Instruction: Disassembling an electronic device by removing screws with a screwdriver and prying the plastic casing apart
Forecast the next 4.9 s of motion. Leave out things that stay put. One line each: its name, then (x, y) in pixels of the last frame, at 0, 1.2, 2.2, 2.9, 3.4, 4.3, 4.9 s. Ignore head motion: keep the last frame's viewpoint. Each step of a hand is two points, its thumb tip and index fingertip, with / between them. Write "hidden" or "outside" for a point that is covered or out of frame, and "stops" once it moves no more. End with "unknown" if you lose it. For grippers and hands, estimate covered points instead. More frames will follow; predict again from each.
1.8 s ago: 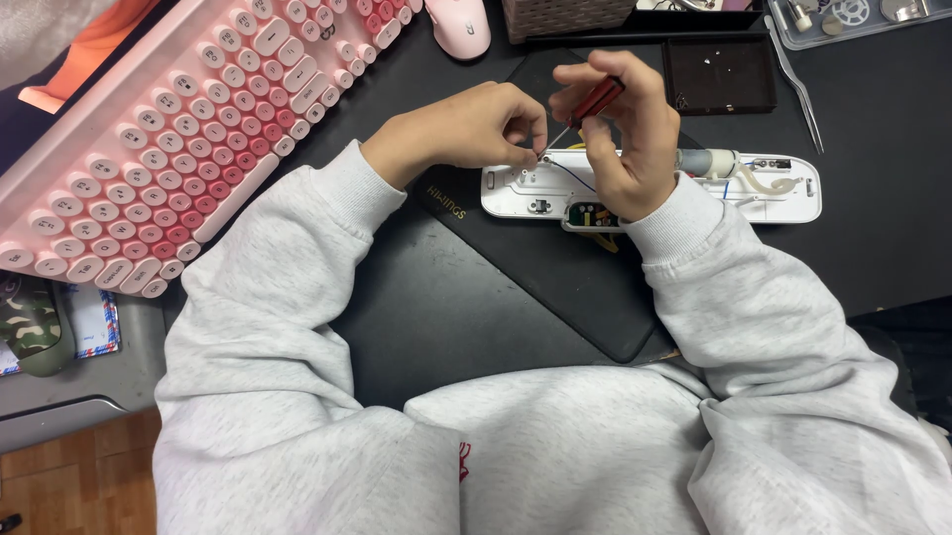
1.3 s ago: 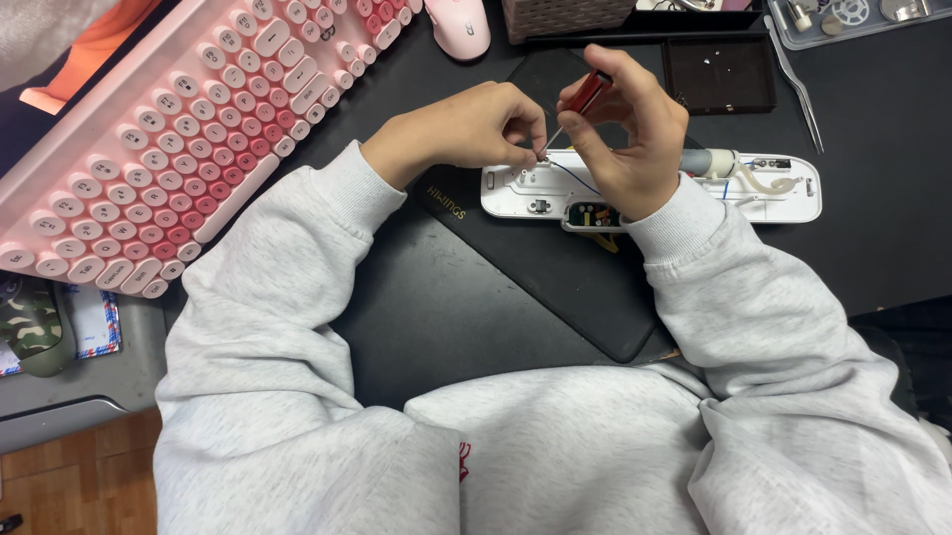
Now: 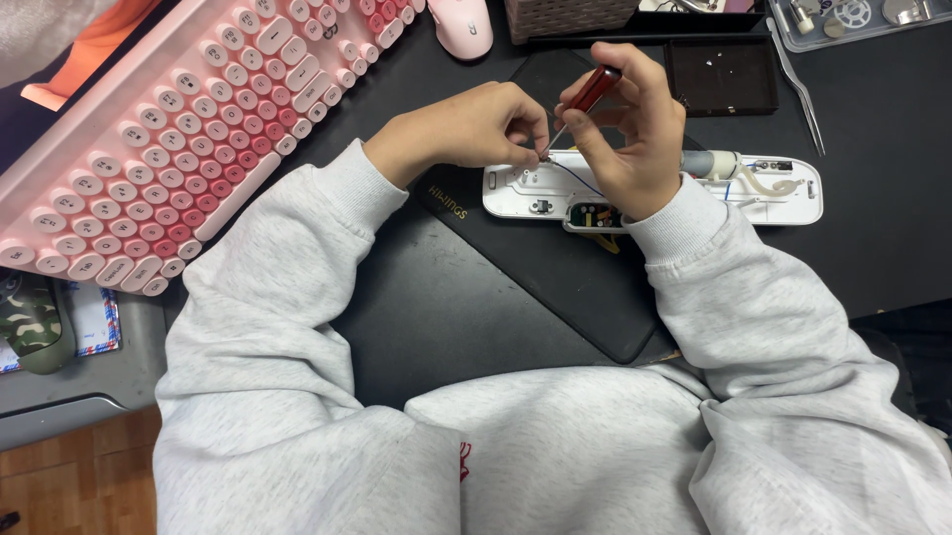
right hand: (565, 108)/(599, 52) (566, 112)/(595, 58) (587, 116)/(599, 71) (559, 119)/(602, 68) (552, 126)/(602, 77) (556, 125)/(600, 81) (584, 115)/(596, 59)

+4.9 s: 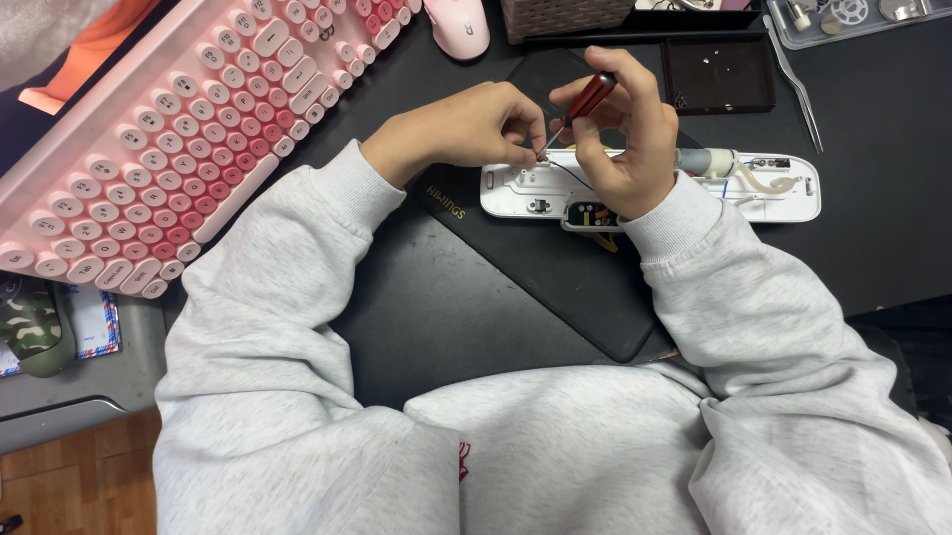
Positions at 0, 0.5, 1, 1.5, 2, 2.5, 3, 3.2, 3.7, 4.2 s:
right hand: (580, 114)/(591, 57) (559, 114)/(597, 58) (554, 120)/(601, 69) (572, 115)/(592, 62) (547, 122)/(606, 65) (544, 130)/(596, 76) (562, 117)/(600, 54) (553, 119)/(601, 53) (545, 121)/(609, 65) (544, 126)/(601, 72)

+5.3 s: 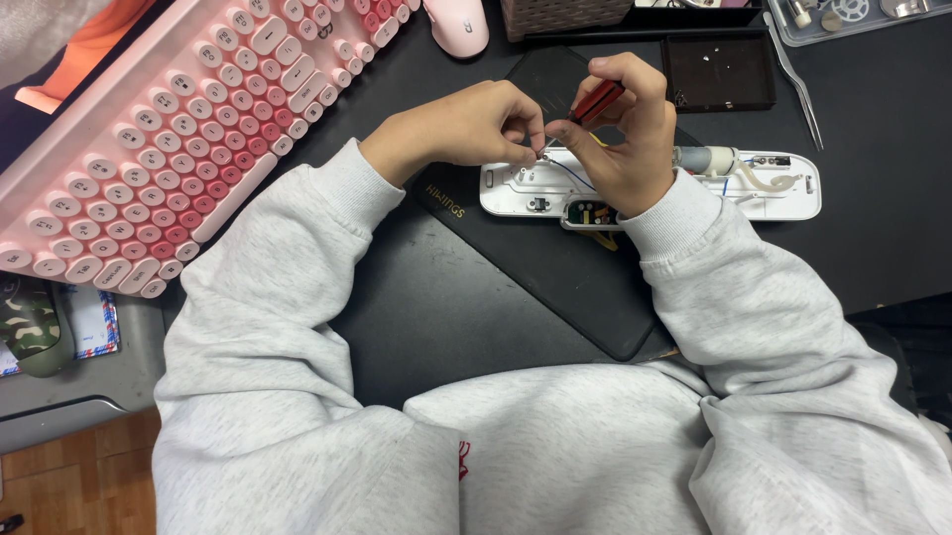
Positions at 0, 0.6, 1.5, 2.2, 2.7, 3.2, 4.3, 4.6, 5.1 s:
right hand: (542, 124)/(599, 71) (568, 113)/(601, 48) (554, 119)/(606, 75) (551, 118)/(609, 66) (576, 121)/(600, 80) (555, 114)/(609, 56) (568, 108)/(610, 42) (556, 111)/(603, 47) (551, 118)/(597, 63)

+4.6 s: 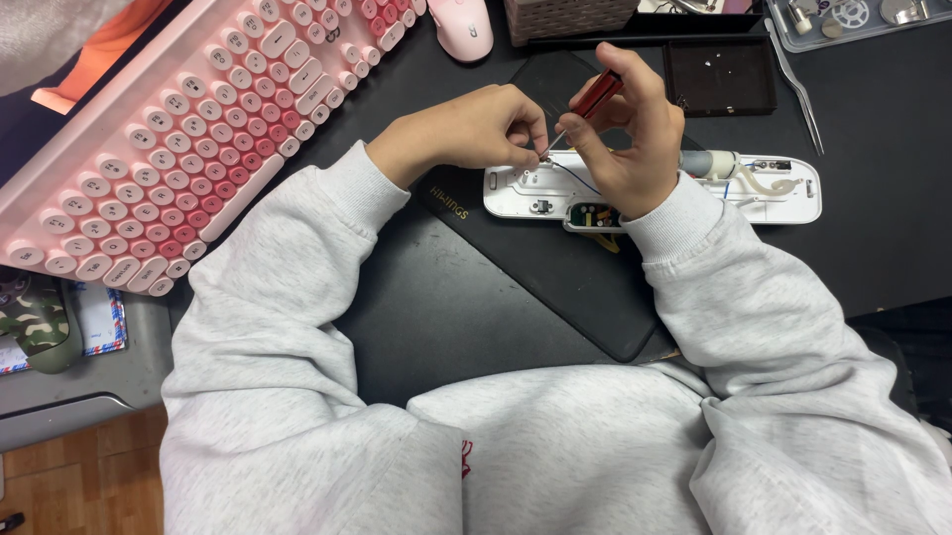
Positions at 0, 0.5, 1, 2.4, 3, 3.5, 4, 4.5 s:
right hand: (560, 116)/(606, 53) (554, 122)/(600, 69) stops

